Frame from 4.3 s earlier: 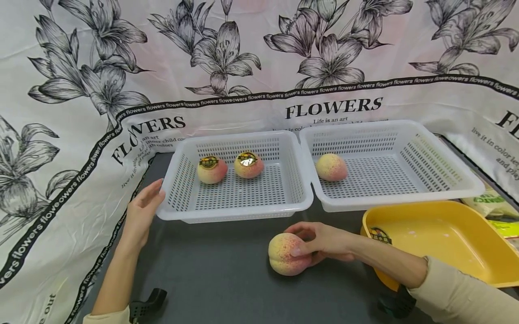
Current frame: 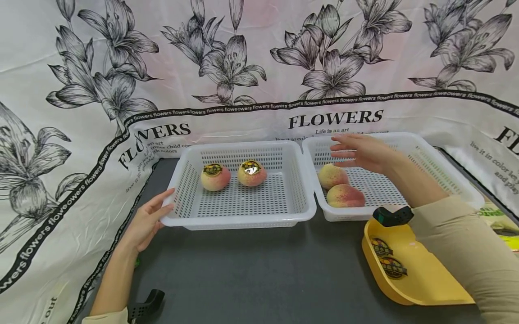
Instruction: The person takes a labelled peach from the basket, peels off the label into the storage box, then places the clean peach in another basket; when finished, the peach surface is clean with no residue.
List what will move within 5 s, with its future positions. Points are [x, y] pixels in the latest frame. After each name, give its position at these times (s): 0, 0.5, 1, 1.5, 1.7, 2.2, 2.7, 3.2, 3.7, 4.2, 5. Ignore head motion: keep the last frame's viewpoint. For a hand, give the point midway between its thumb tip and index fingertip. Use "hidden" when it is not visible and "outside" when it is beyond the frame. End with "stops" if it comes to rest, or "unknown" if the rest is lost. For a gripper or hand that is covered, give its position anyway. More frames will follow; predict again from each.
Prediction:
yellow-pink peach: [252, 175] [252, 175] [252, 175] [252, 175] [252, 175] [251, 174] [251, 174] [251, 163] [262, 169] [276, 231] [298, 271]
black and gold fruit label: [251, 167] [251, 167] [251, 167] [251, 167] [251, 167] [247, 168] [247, 168] [249, 157] [265, 163] [281, 226] [299, 267]
right hand: [337, 138] [285, 125] [256, 142] [248, 161] [249, 166] [250, 170] [252, 170] [255, 160] [268, 166] [281, 227] [300, 266]

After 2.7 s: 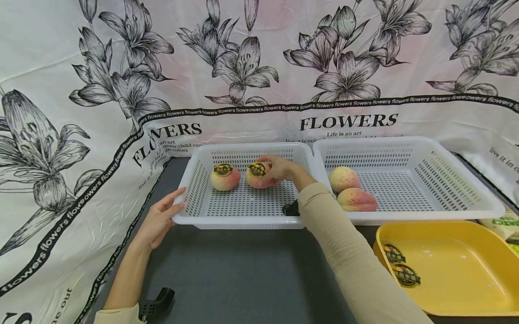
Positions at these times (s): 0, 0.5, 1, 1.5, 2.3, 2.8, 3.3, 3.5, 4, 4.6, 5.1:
yellow-pink peach: [261, 176] [262, 164] [274, 171] [288, 234] [308, 275] stops
black and gold fruit label: [257, 169] [260, 158] [278, 165] [293, 229] [310, 272] stops
left hand: [191, 195] [190, 195] [190, 194] [191, 194] [190, 192] [206, 192] [296, 259] [307, 264] [312, 268] stops
right hand: [262, 172] [265, 161] [279, 168] [292, 230] [310, 270] [312, 264] [314, 263] [314, 262] [320, 245] [326, 255] [321, 264]

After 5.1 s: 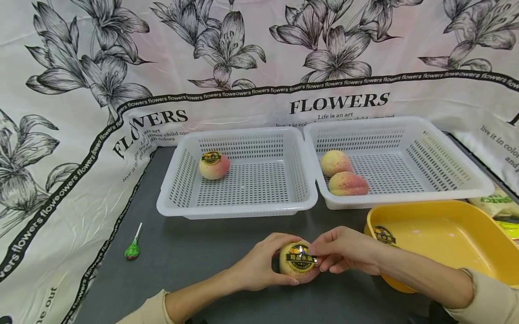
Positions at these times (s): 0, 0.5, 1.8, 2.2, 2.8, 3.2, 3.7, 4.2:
black and gold fruit label: [301, 257] [305, 244] [406, 234] stops
right hand: [313, 251] [318, 238] [413, 234] [412, 236] [419, 231] [410, 222] [378, 224] [332, 238]

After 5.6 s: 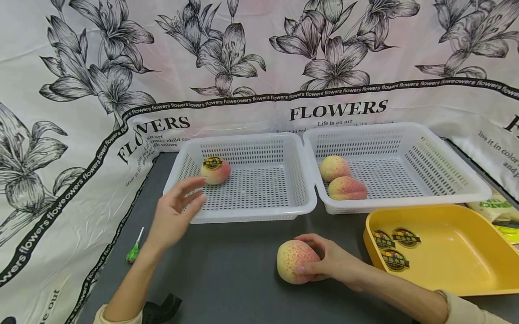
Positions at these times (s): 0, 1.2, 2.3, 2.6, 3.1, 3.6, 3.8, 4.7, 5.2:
yellow-pink peach: [298, 262] [300, 260] [371, 160] [374, 161] [369, 163] [367, 167] [367, 167] [372, 172] [372, 172]
left hand: [210, 190] [179, 190] stops
right hand: [299, 250] [303, 247] [375, 152] [378, 152] [367, 157] [365, 161] [367, 159] [403, 153] [380, 141]

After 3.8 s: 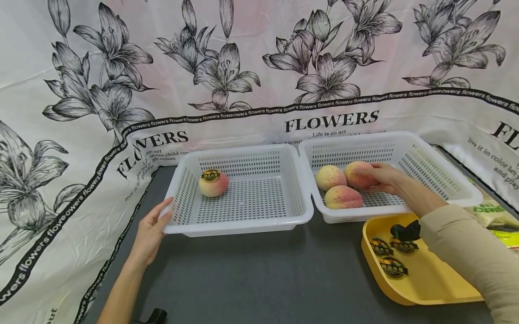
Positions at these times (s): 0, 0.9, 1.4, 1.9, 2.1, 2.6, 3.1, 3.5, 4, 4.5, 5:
right hand: [361, 167] [396, 159] [372, 149] [321, 154] [301, 154] [269, 138] [245, 141] [232, 149] [217, 165] [215, 176] [215, 178]

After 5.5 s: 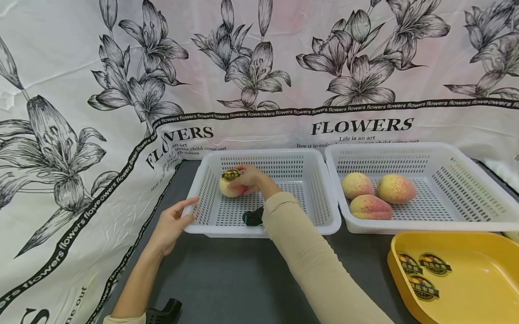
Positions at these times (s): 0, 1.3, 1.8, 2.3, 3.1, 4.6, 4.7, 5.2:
yellow-pink peach: [234, 184] [261, 159] [301, 208] [319, 259] [322, 282] stops
black and gold fruit label: [231, 175] [265, 149] [308, 199] [330, 251] [326, 275] [327, 276] [327, 276] [366, 244]
left hand: [201, 208] [201, 207] [202, 204] [191, 189] [317, 271] [325, 280] stops
right hand: [237, 177] [266, 152] [305, 202] [325, 249] [325, 272] [339, 272] [337, 273] [377, 244]

